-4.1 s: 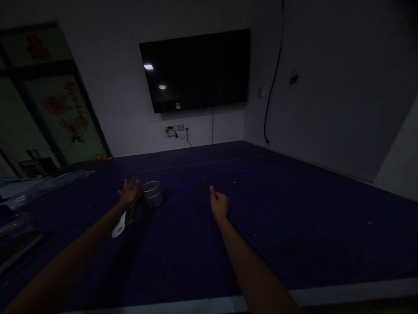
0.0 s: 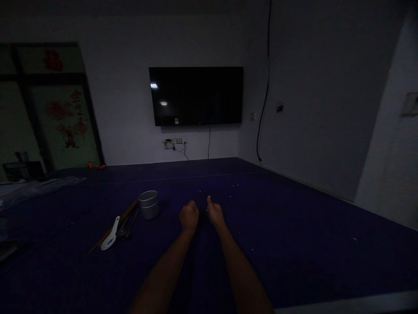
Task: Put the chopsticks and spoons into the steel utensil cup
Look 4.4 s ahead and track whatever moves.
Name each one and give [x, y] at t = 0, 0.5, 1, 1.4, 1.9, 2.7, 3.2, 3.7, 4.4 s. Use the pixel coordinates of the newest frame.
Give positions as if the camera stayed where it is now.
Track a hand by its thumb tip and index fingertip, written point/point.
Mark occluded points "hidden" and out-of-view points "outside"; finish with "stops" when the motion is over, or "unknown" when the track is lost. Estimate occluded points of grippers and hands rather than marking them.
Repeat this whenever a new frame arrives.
white plastic spoon: [111, 235] [111, 235] [111, 235] [113, 229] [116, 221] [125, 206] [138, 212] [141, 214] [137, 224]
left hand: [193, 206]/[196, 209] [191, 209]/[194, 213] [167, 207]/[168, 213] [116, 215]/[109, 216] [118, 222]/[113, 230] [126, 212]/[126, 215] [140, 215]/[138, 220] [145, 215]/[136, 219] [121, 223]/[119, 223]

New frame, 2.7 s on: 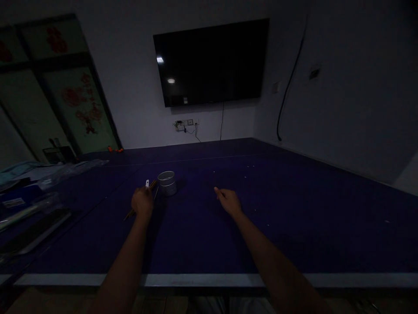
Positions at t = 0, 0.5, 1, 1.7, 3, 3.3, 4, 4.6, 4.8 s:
white plastic spoon: [147, 185] [158, 191] [161, 192] [158, 200] stops
bundle of wooden chopsticks: [138, 204] [138, 204] [138, 204] [143, 199] stops
left hand: [149, 190]/[148, 192] [160, 193]/[159, 197] [165, 193]/[158, 196] [145, 199]/[143, 199] [146, 200]/[142, 201] [149, 198]/[144, 199] unknown

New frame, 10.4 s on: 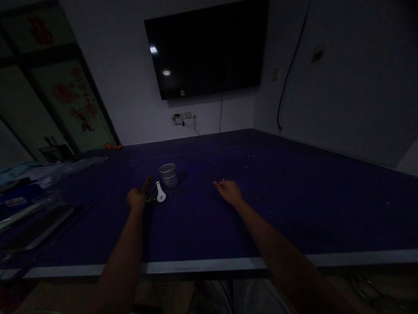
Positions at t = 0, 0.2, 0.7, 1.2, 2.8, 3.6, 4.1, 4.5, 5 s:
bundle of wooden chopsticks: [144, 188] [143, 188] [144, 187] [144, 187] [140, 185] [177, 184] [207, 183] [208, 189] [207, 191]
right hand: [214, 183]/[219, 193] [214, 182]/[219, 192] [214, 182]/[219, 193] [214, 182]/[219, 193] [214, 182]/[218, 192] [211, 180]/[213, 189] [208, 180]/[205, 185] stops

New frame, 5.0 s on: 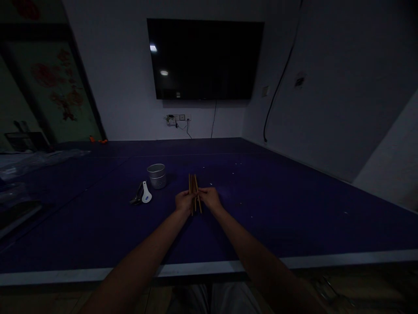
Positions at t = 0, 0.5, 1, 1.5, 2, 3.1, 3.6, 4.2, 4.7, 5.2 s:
left hand: [198, 192]/[195, 191] [196, 194]/[196, 192] [194, 193]/[195, 192] [194, 194]/[195, 193] [193, 194]/[195, 194] [190, 193]/[192, 194] [189, 195]/[188, 197] [190, 193]/[188, 193] stops

